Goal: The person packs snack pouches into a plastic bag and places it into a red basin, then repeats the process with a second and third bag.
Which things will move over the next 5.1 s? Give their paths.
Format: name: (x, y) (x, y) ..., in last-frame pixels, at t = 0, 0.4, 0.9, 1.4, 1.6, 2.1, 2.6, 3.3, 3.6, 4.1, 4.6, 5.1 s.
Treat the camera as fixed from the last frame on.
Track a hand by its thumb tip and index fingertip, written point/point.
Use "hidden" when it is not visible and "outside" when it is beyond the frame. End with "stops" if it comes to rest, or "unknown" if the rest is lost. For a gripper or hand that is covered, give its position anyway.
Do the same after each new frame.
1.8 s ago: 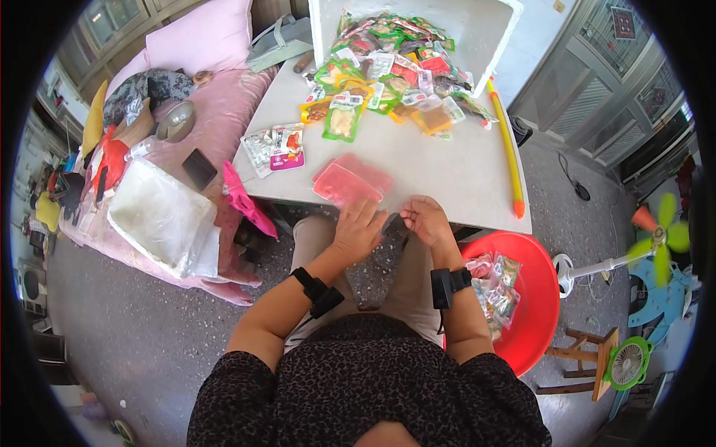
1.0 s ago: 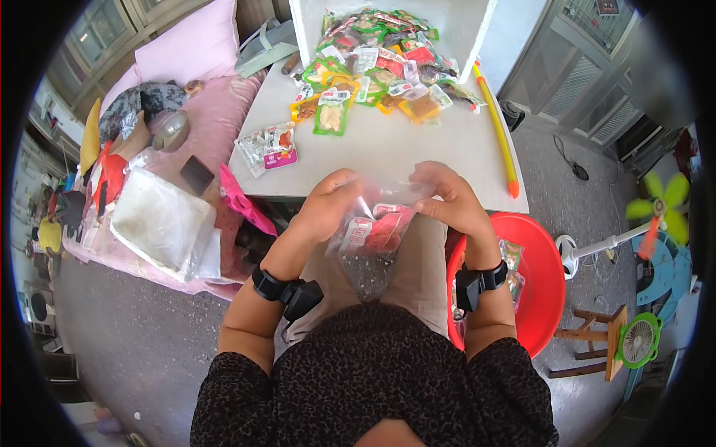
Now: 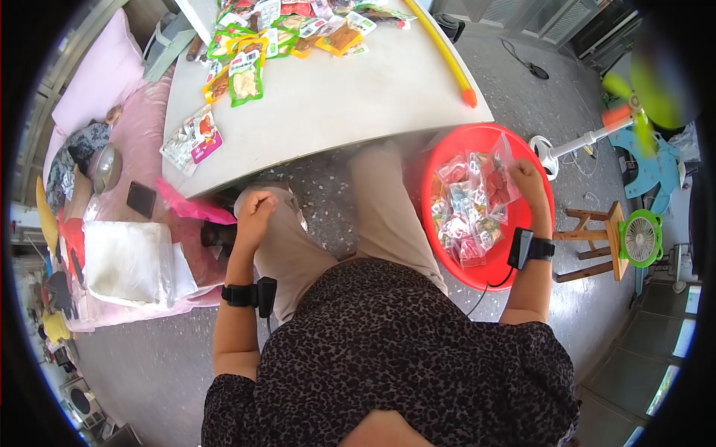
clear bag of red snack pouches: (493, 179) (465, 236) (467, 246) (467, 246) hidden hidden hidden hidden hidden hidden hidden hidden
clear plastic zip bag: hidden hidden hidden hidden hidden hidden hidden (123, 237) (183, 205) (273, 166) (254, 150) (258, 146)
small clear bag of snacks: hidden (491, 201) (533, 220) (508, 210) (511, 218) stops
left hand: (270, 200)/(272, 198) (265, 201)/(267, 198) (267, 202)/(268, 200) (219, 216)/(221, 213) (155, 252)/(150, 249) (145, 273)/(139, 274) (146, 267)/(146, 270) (132, 249)/(136, 244) (171, 206)/(183, 185) (215, 171)/(218, 164) (301, 153)/(288, 145) (292, 139)/(293, 143)
right hand: (510, 169)/(513, 173) (483, 226)/(485, 228) (544, 231)/(544, 232) (487, 184)/(487, 181) (427, 159)/(428, 153) (374, 180)/(370, 170) (373, 180)/(369, 171) (377, 177)/(373, 169) (341, 171)/(339, 163) (324, 133)/(325, 138) (290, 133)/(290, 137) (293, 128)/(292, 132)

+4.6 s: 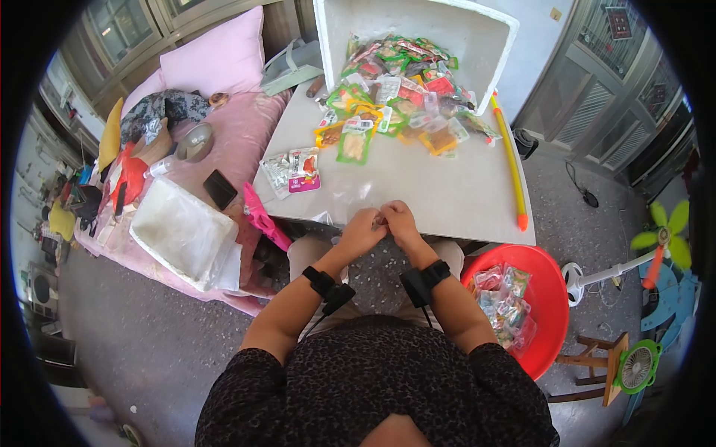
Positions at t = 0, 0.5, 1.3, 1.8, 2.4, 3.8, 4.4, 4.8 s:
clear plastic zip bag: (349, 208) (353, 205) (380, 199) (381, 201) (386, 208) (381, 224) (383, 214) (381, 214)
green snack pouch: (355, 142) (355, 142) (355, 139) (355, 148) (383, 175) (398, 202) stops
yellow snack pouch: (329, 134) (329, 134) (329, 134) (326, 131) (355, 155) (389, 183) (389, 183) hidden
yellow snack pouch: hidden hidden hidden hidden (402, 140) (461, 197) stops
green snack pouch: (348, 99) (348, 99) (348, 99) (348, 99) (348, 99) (389, 136) hidden hidden
left hand: (385, 227)/(377, 216) (381, 212)/(379, 215) (358, 168)/(355, 163) (367, 127)/(354, 111) (411, 156)/(405, 137) (412, 165)/(405, 148) (428, 120)/(422, 104) (430, 152)/(429, 135)
right hand: (382, 207)/(380, 210) (385, 204)/(383, 207) (420, 203)/(424, 203) (418, 206)/(422, 202) (416, 211)/(419, 205) (412, 217)/(415, 213) stops

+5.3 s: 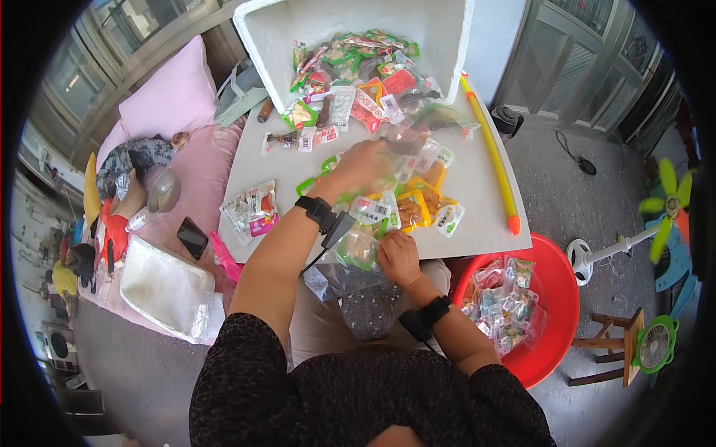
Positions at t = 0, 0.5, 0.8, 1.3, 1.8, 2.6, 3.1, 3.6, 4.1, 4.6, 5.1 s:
clear plastic zip bag: (345, 268) (336, 265) (315, 294) (310, 300) (306, 304) (304, 302) (289, 293) (241, 249) (277, 248) (283, 248) (286, 253)
green snack pouch: (365, 232) (365, 232) (365, 232) (365, 232) (365, 232) (365, 232) (365, 232) (362, 237) (363, 231) (370, 233) (374, 249)
left hand: (387, 166)/(383, 146) (351, 285)/(344, 275) (346, 303)/(334, 290) (337, 313)/(326, 293) (335, 315)/(323, 299) (320, 303)/(323, 304) (307, 308)/(304, 300) (276, 263)/(274, 251) (324, 252)/(323, 249) (326, 251)/(324, 250) (330, 257)/(327, 246)
right hand: (380, 249)/(383, 244) (366, 259)/(368, 260) (343, 283)/(340, 284) (334, 294)/(328, 295) (338, 294)/(335, 298) (331, 298)/(332, 299) (316, 301)/(317, 301) (341, 230)/(344, 209) (364, 233)/(375, 204) (381, 229)/(381, 224) (390, 250)/(385, 244)

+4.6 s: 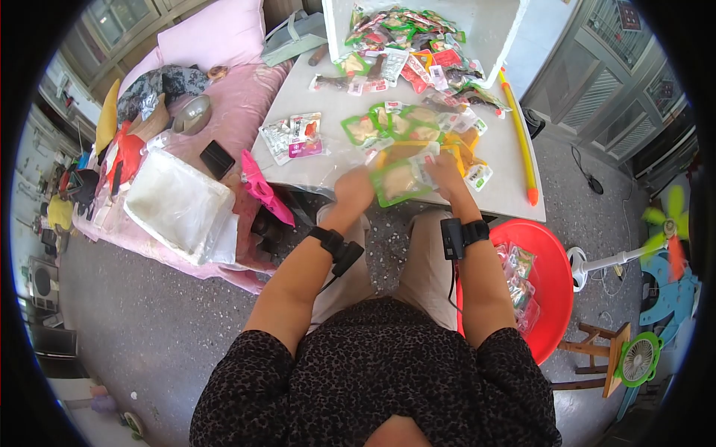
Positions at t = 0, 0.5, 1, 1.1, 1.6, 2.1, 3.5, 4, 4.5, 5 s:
clear plastic zip bag: (324, 168) (328, 171) (331, 173) (332, 172) (334, 170) (329, 174) (334, 171) (333, 173) (336, 170) (343, 171)
green snack pouch: (403, 179) (409, 190) (398, 180) (389, 179) (344, 168) (334, 170) (338, 168) (331, 168) (335, 166) (339, 168)
green snack pouch: (360, 131) (360, 131) (360, 131) (360, 131) (360, 131) (360, 131) (395, 161) (391, 180) (386, 191) (367, 179)
left hand: (368, 178)/(364, 178) (372, 182)/(370, 173) (376, 180)/(373, 176) (377, 179)/(374, 175) (372, 177)/(369, 174) (368, 180)/(365, 181) (371, 181)/(368, 182) (366, 167)/(364, 169) (374, 172)/(370, 172) (378, 172)/(376, 169)
right hand: (422, 167)/(422, 164) (434, 180)/(431, 174) (411, 178)/(408, 168) (406, 174)/(402, 167) (377, 164)/(371, 173) (381, 140)/(389, 136) (411, 171)/(412, 165) (415, 202)/(414, 198) (409, 217)/(406, 215) (403, 192)/(399, 180)

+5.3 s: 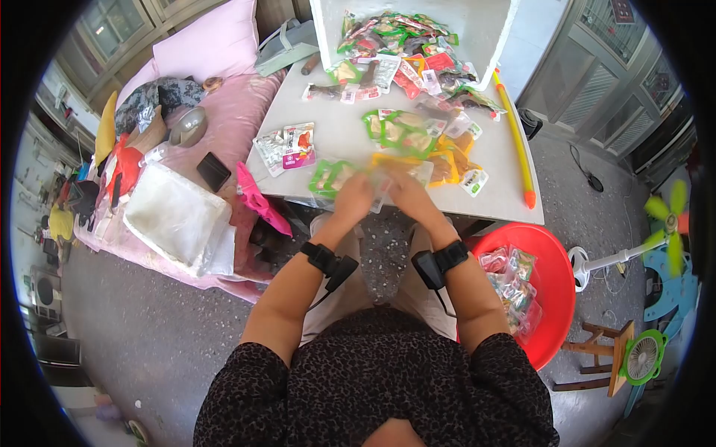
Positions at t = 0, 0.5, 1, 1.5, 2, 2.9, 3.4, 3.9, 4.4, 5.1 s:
green snack pouch: (415, 140) (410, 139) (416, 136) (397, 192) (392, 186) (400, 198) (374, 202) (334, 188) (317, 191) (316, 193)
left hand: (368, 182)/(366, 182) (371, 182)/(369, 180) (371, 180)/(370, 178) (371, 178)/(373, 169) (367, 181)/(368, 178) (363, 188)/(362, 180) (372, 195)/(372, 192) (373, 194)/(374, 187) (367, 190)/(371, 180) (359, 221)/(354, 199)
right hand: (392, 186)/(387, 177) (415, 146)/(417, 142) (440, 125)/(438, 120) (386, 161)/(386, 161) (428, 184)/(435, 171) (427, 212)/(424, 204) (392, 209)/(387, 202) (374, 198)/(372, 195) (359, 194)/(354, 187) (357, 182)/(357, 178)

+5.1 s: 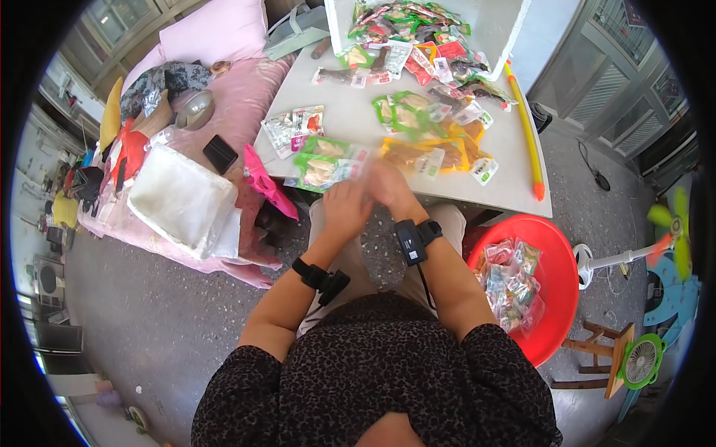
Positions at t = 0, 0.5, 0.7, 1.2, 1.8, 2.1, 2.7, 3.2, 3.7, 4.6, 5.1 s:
clear plastic zip bag: (332, 165) (333, 163) (343, 177) (374, 219) (403, 255) (484, 248) (533, 267) (513, 272) stops
clear plastic zip bag: hidden hidden hidden hidden hidden hidden hidden hidden hidden (184, 190) (332, 207)
small clear bag of snacks: (534, 312) (534, 312) (534, 312) (534, 312) (534, 312) (534, 312) (541, 291) (547, 273) (536, 311) stops
left hand: (368, 204)/(363, 182) (348, 193)/(351, 182) (328, 167)/(329, 159) (345, 190)/(351, 187) (385, 239)/(392, 240) (370, 222)/(379, 223) (344, 215)/(348, 215) (345, 215)/(348, 216) (239, 187)/(242, 185) (186, 199)/(186, 203) (339, 226)/(333, 227)
right hand: (367, 165)/(367, 160) (378, 165)/(375, 161) (399, 155)/(398, 144) (416, 197)/(412, 191) (437, 251)/(436, 248) (494, 257)/(490, 251) (531, 286)/(529, 290) (557, 266)/(556, 268) (459, 224)/(460, 220) (441, 226)/(441, 223) (391, 217)/(386, 216)

